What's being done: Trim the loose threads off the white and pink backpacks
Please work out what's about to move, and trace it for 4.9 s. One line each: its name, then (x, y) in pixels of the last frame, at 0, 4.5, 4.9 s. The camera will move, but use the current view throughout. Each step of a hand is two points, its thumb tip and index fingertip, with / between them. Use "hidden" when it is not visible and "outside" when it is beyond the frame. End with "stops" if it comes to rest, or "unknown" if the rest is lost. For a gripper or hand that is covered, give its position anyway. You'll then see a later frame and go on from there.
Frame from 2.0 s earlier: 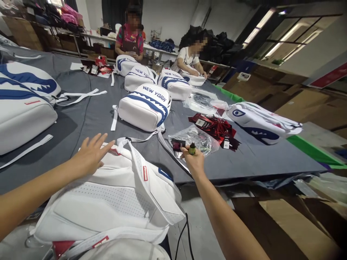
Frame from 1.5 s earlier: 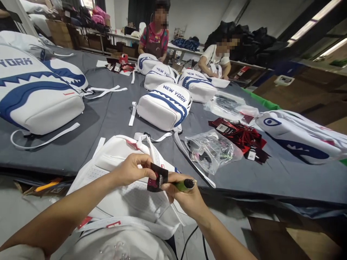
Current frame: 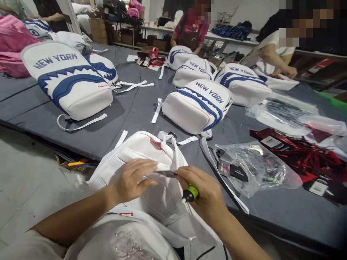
white shark-print backpack: (72, 81) hidden (142, 235)
green corded thread-trimming pen: (190, 194) hidden (157, 208)
left hand: (153, 176)/(155, 167) (115, 111)/(112, 111) (158, 185)/(163, 168)

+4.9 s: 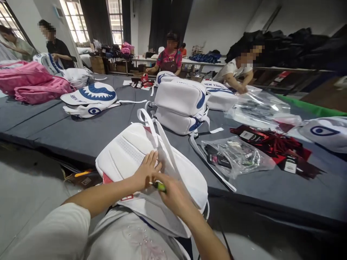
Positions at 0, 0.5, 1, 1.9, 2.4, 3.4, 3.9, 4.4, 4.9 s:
white shark-print backpack: (149, 173) (150, 173) (153, 173) (157, 166) (155, 162) (153, 154) (151, 153) (150, 151) (150, 150)
green corded thread-trimming pen: (160, 186) (184, 161) (184, 167) (191, 183) (209, 192) (202, 153) (194, 158) (189, 154) (187, 152)
left hand: (160, 174)/(162, 161) (151, 166)/(152, 159) (157, 152)/(146, 151) (164, 152)/(158, 144) (166, 153)/(164, 149) (166, 159)/(165, 156) (164, 158)/(164, 160) stops
right hand: (170, 183)/(159, 170) (175, 163)/(173, 164) (176, 169)/(177, 170) (185, 177)/(184, 171) (207, 192)/(199, 179) (191, 149)/(191, 150) (180, 151)/(177, 156) (175, 150)/(176, 157) (174, 149)/(176, 156)

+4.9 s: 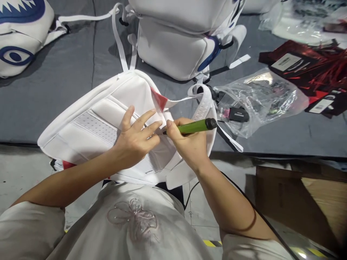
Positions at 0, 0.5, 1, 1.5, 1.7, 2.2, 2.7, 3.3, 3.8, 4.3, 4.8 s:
white shark-print backpack: (127, 130) (129, 128) (130, 128) (131, 132) (131, 134) (118, 195) (129, 175) (143, 152) (144, 146) (148, 147) (146, 147)
green corded thread-trimming pen: (192, 127) (193, 128) (191, 130) (192, 134) (193, 132) (203, 231) (146, 190) (184, 133) (152, 121) (167, 134) (162, 129)
left hand: (152, 137)/(152, 143) (153, 138)/(153, 142) (154, 137)/(153, 141) (150, 137)/(154, 139) (152, 135)/(151, 135) (137, 177)/(119, 177) (121, 128)/(130, 95) (129, 122)/(141, 84) (136, 120)/(141, 83) (135, 120)/(140, 85) (133, 124)/(135, 86)
right hand: (167, 122)/(172, 135) (169, 123)/(174, 136) (166, 123)/(170, 135) (168, 124)/(170, 135) (169, 124)/(170, 133) (150, 212)/(138, 167) (131, 171)/(119, 164) (162, 123)/(162, 112) (144, 123)/(151, 107) (150, 129)/(158, 121) (150, 127)/(150, 124)

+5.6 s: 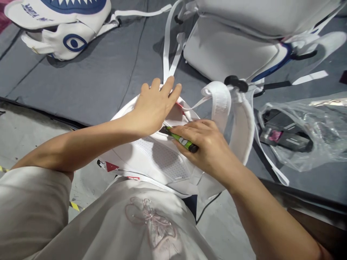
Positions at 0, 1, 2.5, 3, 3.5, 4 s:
white shark-print backpack: (173, 148) (170, 147) (167, 156) (166, 154) (168, 153) (166, 151)
green corded thread-trimming pen: (181, 139) (178, 139) (159, 134) (160, 130) (152, 128) (153, 130)
left hand: (175, 122)/(186, 84) (166, 120)/(182, 88) (139, 114)/(169, 85) (137, 115)/(166, 78) (138, 116)/(166, 82) (139, 115)/(167, 82)
right hand: (172, 138)/(167, 133) (172, 138)/(167, 132) (153, 136)/(148, 125) (154, 131)/(151, 121) (148, 129)/(144, 120) (148, 130)/(143, 121)

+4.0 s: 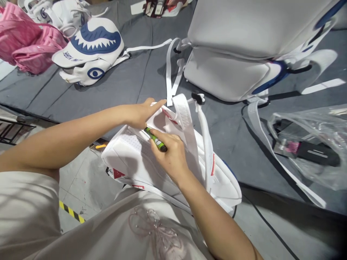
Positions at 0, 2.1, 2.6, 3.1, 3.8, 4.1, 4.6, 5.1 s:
white shark-print backpack: (169, 160) hidden (156, 160) (151, 165) (135, 180) (135, 180) (150, 166) (149, 164)
green corded thread-trimming pen: (156, 140) outside (288, 143) outside (172, 176) (147, 175) (168, 134) (160, 138)
black and pink card tag: (309, 152) (309, 152) (302, 144) outside (134, 153) (116, 139) (156, 133) hidden
right hand: (152, 140)/(147, 132) (321, 194)/(319, 191) (287, 145)/(292, 146) outside/(336, 137) (149, 164)/(146, 165) (125, 152)/(124, 156) (170, 137)/(162, 136) (162, 137)/(155, 136)

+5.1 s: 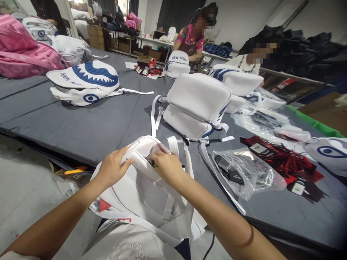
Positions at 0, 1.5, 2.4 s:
white shark-print backpack: (144, 188) hidden (227, 75)
green corded thread-trimming pen: (154, 163) (264, 154) (211, 137)
right hand: (156, 162)/(149, 161) (270, 108)/(225, 104) (205, 130)/(211, 127)

